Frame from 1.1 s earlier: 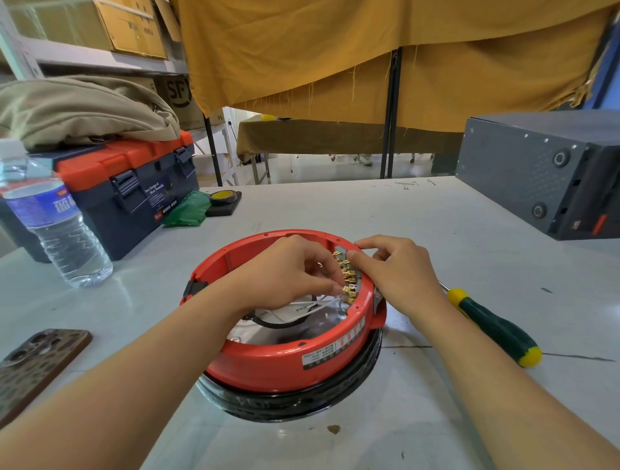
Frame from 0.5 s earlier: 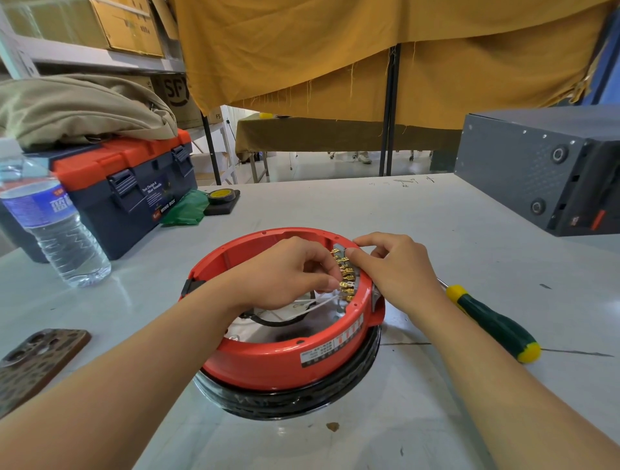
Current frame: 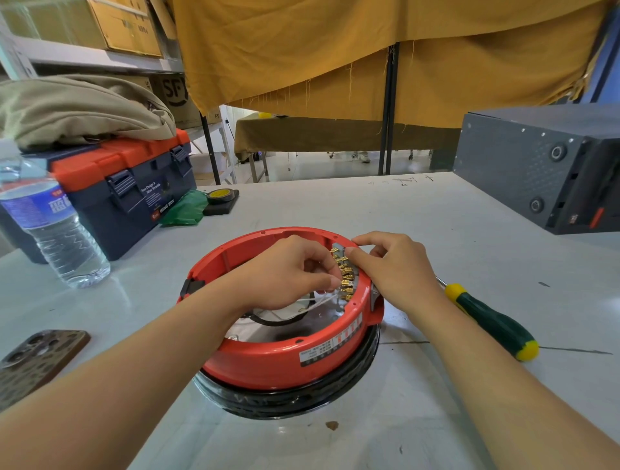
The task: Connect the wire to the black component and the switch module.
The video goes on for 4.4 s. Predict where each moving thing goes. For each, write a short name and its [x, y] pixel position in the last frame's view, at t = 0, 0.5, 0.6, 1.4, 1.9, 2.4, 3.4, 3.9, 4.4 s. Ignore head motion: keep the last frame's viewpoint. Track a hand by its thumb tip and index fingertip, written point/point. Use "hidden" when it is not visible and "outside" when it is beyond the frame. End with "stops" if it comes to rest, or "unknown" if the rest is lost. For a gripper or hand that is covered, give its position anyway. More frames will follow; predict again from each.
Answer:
round red cooker base with black rim, switches and wiring: [285, 322] [285, 321] [286, 321] [285, 321] [284, 317] [274, 300] [273, 231] [299, 258] [314, 265]
left hand: [339, 278]/[340, 280] [340, 279]/[344, 281] [340, 279]/[344, 281] [345, 255]/[334, 255] [292, 268]/[284, 228] [256, 223]/[244, 210] [203, 177]/[232, 236] [223, 235]/[241, 239] [239, 246]/[245, 255]
right hand: [347, 241]/[346, 240] [347, 242]/[346, 240] [347, 241]/[345, 240] [350, 240]/[350, 237] [351, 238]/[361, 283] [337, 221]/[321, 254] [310, 256]/[274, 176] [370, 199]/[391, 188] [384, 238]/[390, 225]

